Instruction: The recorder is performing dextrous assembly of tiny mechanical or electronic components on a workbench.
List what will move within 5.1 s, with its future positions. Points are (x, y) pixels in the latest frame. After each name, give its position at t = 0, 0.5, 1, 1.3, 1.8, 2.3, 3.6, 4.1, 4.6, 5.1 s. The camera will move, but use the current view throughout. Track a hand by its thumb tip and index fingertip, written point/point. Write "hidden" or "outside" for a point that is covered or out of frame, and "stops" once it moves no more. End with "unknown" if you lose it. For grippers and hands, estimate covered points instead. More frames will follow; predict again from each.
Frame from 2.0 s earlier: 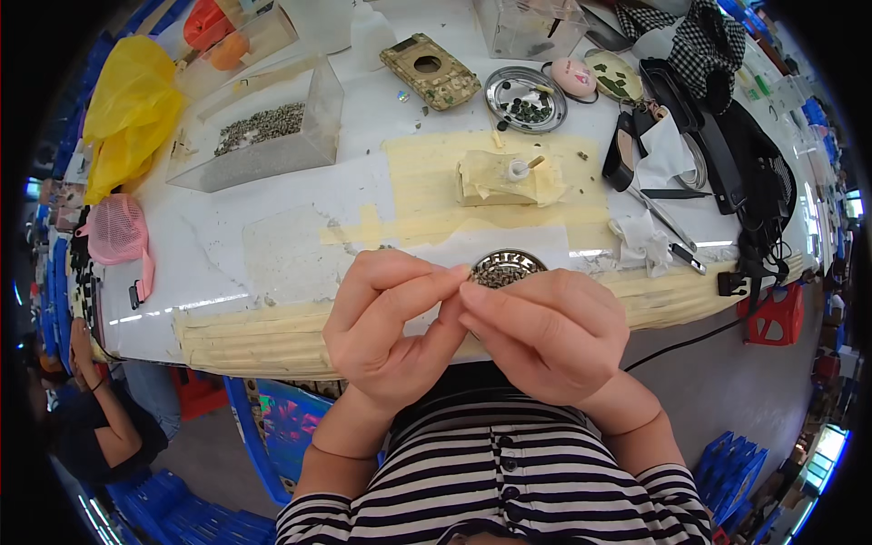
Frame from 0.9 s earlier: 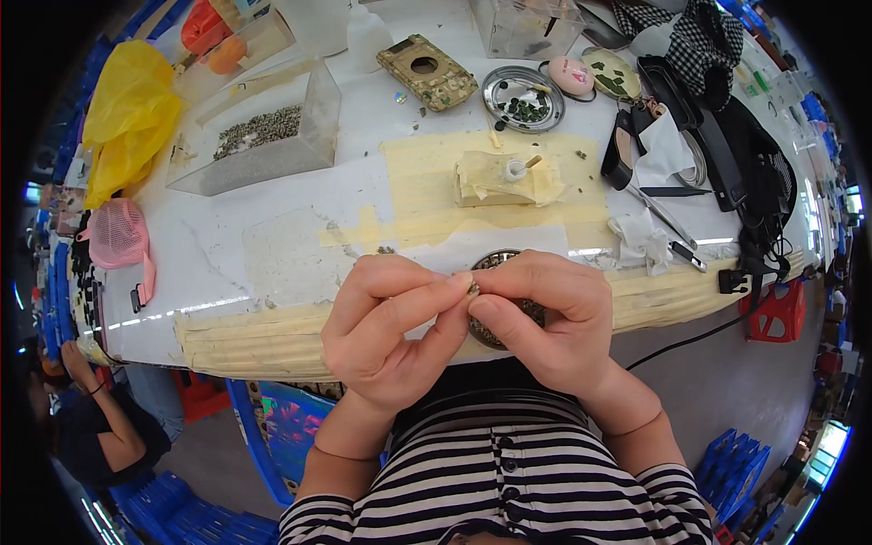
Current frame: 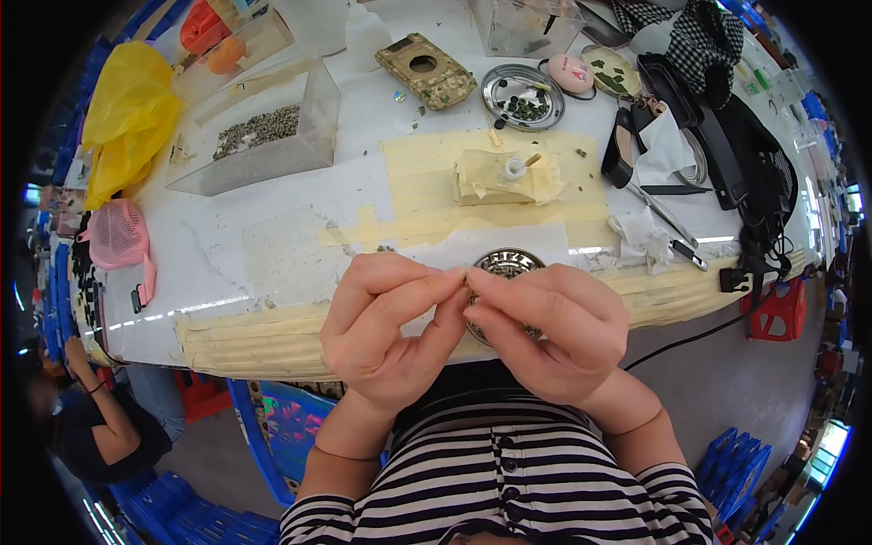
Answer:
right hand: (471, 313)/(472, 278) (469, 305)/(462, 276) (466, 310)/(467, 271) (471, 304)/(464, 278) (469, 299)/(469, 256) (471, 308)/(462, 284) (469, 313)/(466, 275) (472, 308)/(477, 280) (468, 312)/(465, 280) (471, 314)/(473, 268)

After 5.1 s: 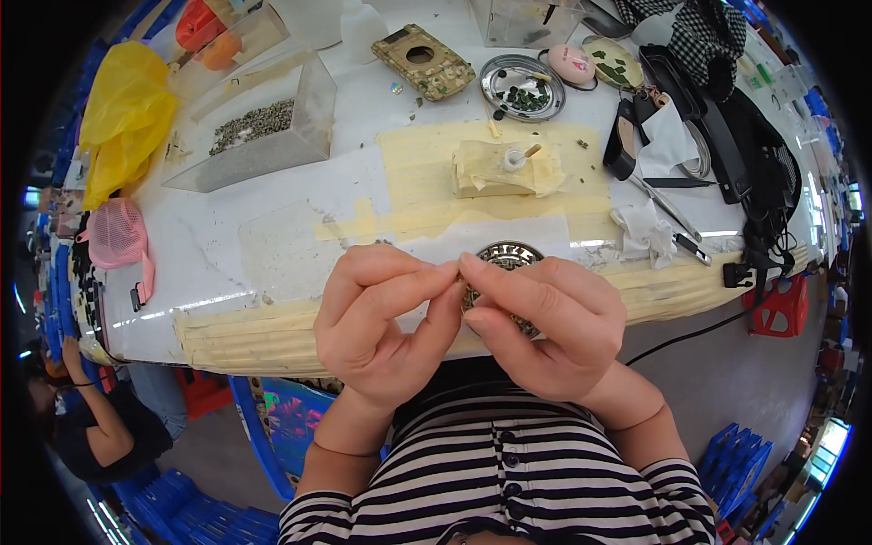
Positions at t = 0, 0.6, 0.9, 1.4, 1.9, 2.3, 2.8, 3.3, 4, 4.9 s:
tiny camouflage model part: (459, 272) (461, 273) (469, 284) (458, 272) (472, 285) (460, 274) (463, 274) (463, 274) (466, 275) (481, 290)
right hand: (469, 309)/(471, 262) (468, 320)/(468, 287) (465, 312)/(463, 273) (467, 321)/(465, 280) (470, 307)/(466, 276) (472, 313)/(470, 270) (475, 310)/(475, 277) (472, 308)/(469, 259) (476, 303)/(480, 267) (474, 303)/(467, 286)

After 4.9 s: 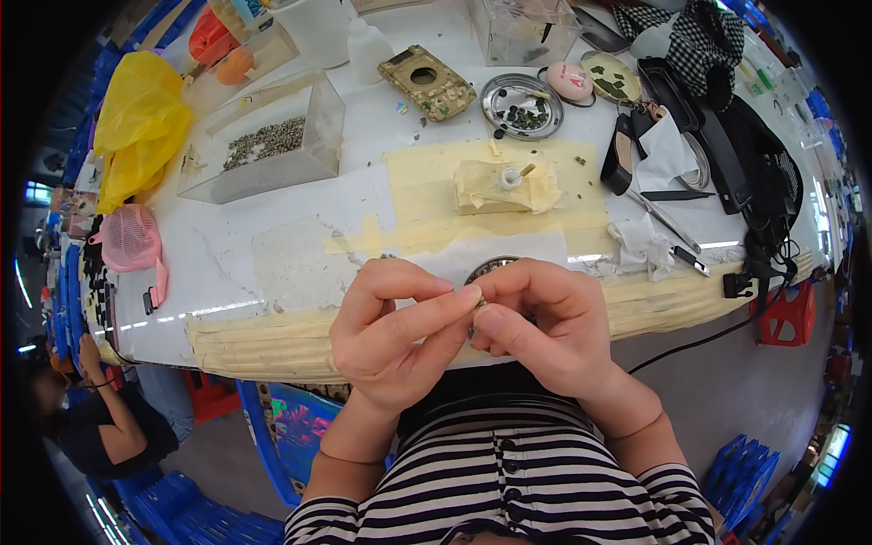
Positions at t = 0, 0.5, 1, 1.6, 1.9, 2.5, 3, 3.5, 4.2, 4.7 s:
tiny camouflage model part: (480, 302) (481, 292) (482, 298) (478, 286) (478, 281) (484, 285) (483, 283) (486, 284) (490, 296) (401, 289)
left hand: (469, 307)/(471, 286) (466, 297)/(462, 281) (472, 307)/(471, 282) (468, 292)/(465, 272) (464, 288)/(460, 272) (473, 291)/(466, 275) (473, 288)/(470, 272) (475, 291)/(472, 276) (478, 309)/(479, 291) (383, 303)/(375, 293)
right hand: (473, 315)/(467, 299) (481, 298)/(492, 280) (493, 294)/(485, 295) (497, 303)/(489, 285) (494, 301)/(485, 267) (495, 315)/(486, 276) (496, 321)/(487, 290) (515, 302)/(516, 266) (535, 294)/(532, 275) (534, 292)/(530, 276)

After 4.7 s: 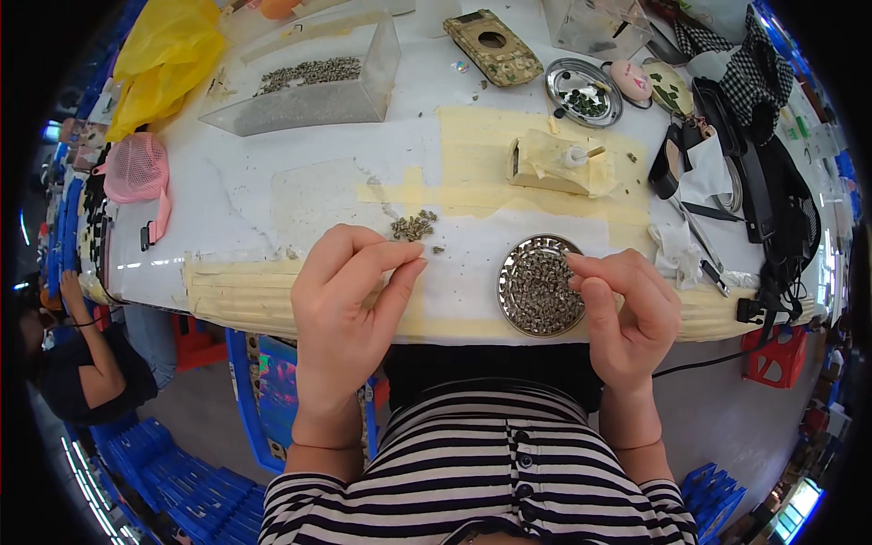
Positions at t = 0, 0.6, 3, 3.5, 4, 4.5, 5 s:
tiny camouflage model part: hidden (495, 279) (455, 255) (454, 260) (471, 265) (508, 271) (527, 273)
left hand: (414, 263)/(409, 250) (482, 284)/(481, 263) (437, 260)/(441, 247) (440, 264)/(441, 248) (470, 280)/(470, 256) (502, 288)/(503, 260) (510, 283)/(522, 260)
right hand: (576, 277)/(576, 259) (528, 296)/(526, 274) unknown

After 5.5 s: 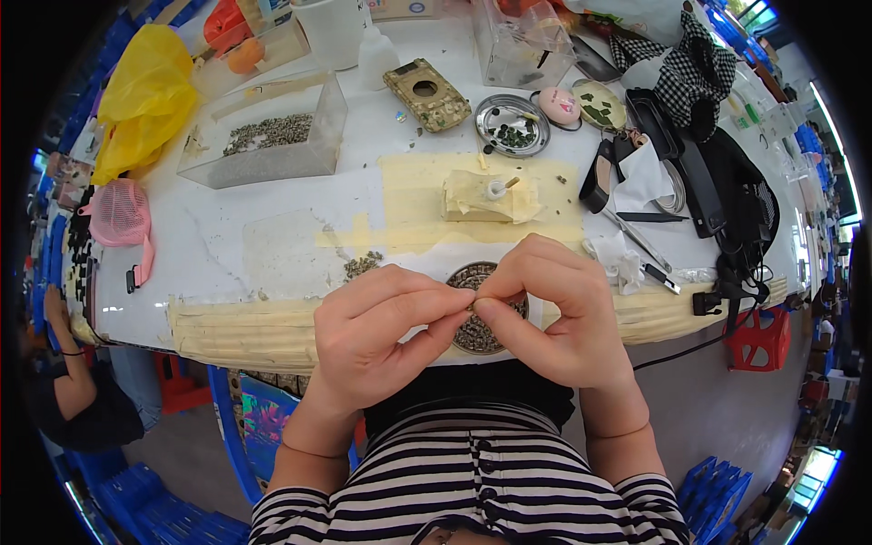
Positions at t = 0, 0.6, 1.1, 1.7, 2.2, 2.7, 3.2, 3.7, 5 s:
tiny camouflage model part: (473, 304) (453, 269) (449, 269) (451, 271) (461, 266) (449, 261) (453, 259) (457, 265) (455, 268)
glue needle with tan handle: (511, 183) (512, 183) (518, 246) (507, 249) (546, 185) (537, 223) (517, 245) (516, 238) (543, 189)
left hand: (458, 309)/(464, 290) (445, 282)/(445, 259) (443, 288)/(442, 261) (444, 289)/(444, 263) (450, 286)/(448, 258) (441, 276)/(437, 252) (447, 275)/(439, 252) stops
right hand: (489, 305)/(494, 302) (520, 194)/(526, 177) (530, 238)/(524, 228) (525, 239)/(514, 231) (551, 182)/(563, 186) (542, 217)/(548, 214) (548, 228)/(515, 232) (531, 234)/(523, 228) (553, 180)/(557, 188)

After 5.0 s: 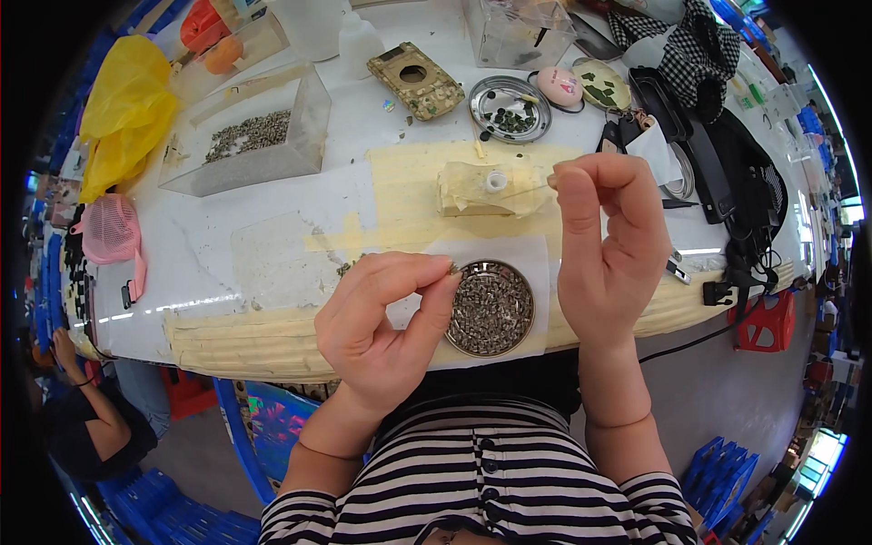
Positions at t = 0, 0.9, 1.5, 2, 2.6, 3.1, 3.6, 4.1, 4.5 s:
glue needle with tan handle: (549, 183) (513, 183) stops
right hand: (560, 172)/(564, 179) (469, 312)/(460, 278) (470, 311)/(461, 279) (465, 311)/(466, 279) (469, 309)/(469, 277) (467, 305)/(467, 271) (463, 310)/(464, 271) (469, 299)/(471, 263) (469, 321)/(459, 288)

